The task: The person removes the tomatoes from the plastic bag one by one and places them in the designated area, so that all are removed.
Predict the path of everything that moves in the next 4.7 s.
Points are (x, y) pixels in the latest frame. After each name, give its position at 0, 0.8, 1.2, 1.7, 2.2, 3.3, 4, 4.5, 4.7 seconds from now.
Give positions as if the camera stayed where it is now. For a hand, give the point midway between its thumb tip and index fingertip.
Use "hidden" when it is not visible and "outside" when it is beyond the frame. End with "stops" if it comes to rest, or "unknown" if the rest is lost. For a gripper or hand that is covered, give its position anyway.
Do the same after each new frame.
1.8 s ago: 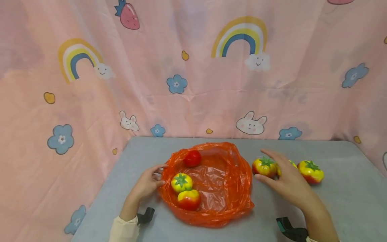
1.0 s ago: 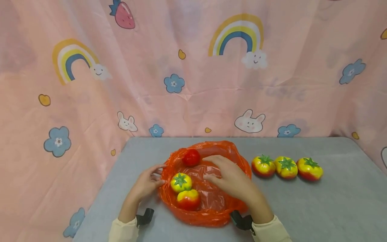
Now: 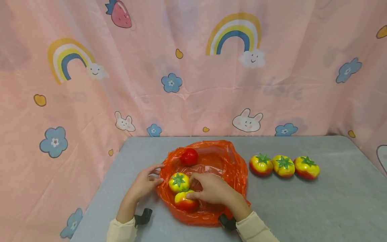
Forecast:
yellow-red tomato with green stem: (186, 200) (190, 199) (199, 193) (204, 196) (203, 194) (225, 190) (231, 187) (234, 186) (238, 185)
right hand: (193, 190) (192, 197) (200, 193) (207, 194) (207, 193) (227, 189) (233, 185) (237, 185) (240, 183)

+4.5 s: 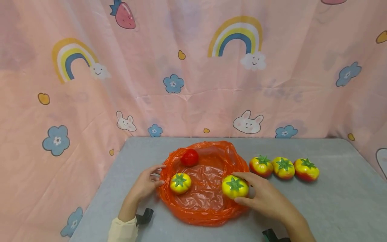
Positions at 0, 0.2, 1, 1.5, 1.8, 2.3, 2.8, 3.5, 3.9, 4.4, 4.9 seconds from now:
yellow-red tomato with green stem: (235, 187) (238, 186) (250, 181) (257, 181) (262, 182) (267, 184) (267, 188) stops
right hand: (237, 186) (240, 184) (251, 180) (259, 181) (263, 181) (268, 183) (269, 187) stops

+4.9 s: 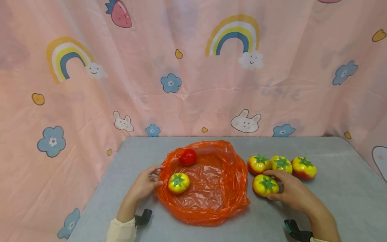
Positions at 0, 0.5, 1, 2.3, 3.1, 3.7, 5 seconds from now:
red and yellow tomato with green stem: (188, 157) (188, 157) (188, 157) (188, 157) (185, 162) (187, 167) (195, 171)
right hand: (269, 185) (268, 186) (269, 185) (206, 160) (194, 163) (194, 166) (200, 167)

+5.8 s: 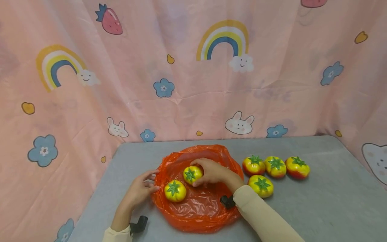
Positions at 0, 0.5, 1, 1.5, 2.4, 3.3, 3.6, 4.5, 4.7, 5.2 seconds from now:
red and yellow tomato with green stem: (193, 175) (194, 175) (195, 175) (200, 176) (219, 193) (234, 191) (238, 189) (246, 186) (245, 185) (257, 182)
right hand: (197, 174) (197, 175) (198, 175) (203, 177) (220, 194) (235, 190) (239, 189) (246, 186) (246, 186) (256, 182)

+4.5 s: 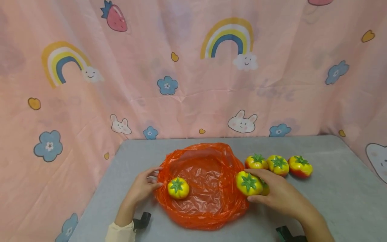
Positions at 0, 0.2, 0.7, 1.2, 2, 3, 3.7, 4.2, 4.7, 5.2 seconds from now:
red and yellow tomato with green stem: (249, 184) (248, 183) (260, 180) (279, 176) (294, 178) (289, 185) stops
right hand: (249, 184) (249, 184) (259, 181) (279, 176) (296, 176) (291, 183) (296, 179) (296, 183) stops

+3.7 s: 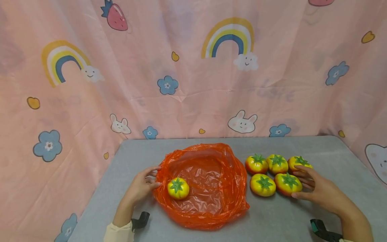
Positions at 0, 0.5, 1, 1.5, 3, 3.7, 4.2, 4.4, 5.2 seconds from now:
right hand: (296, 179) (296, 184) (297, 183) (297, 184) (224, 164) (197, 171) (187, 180) (185, 182) (182, 188)

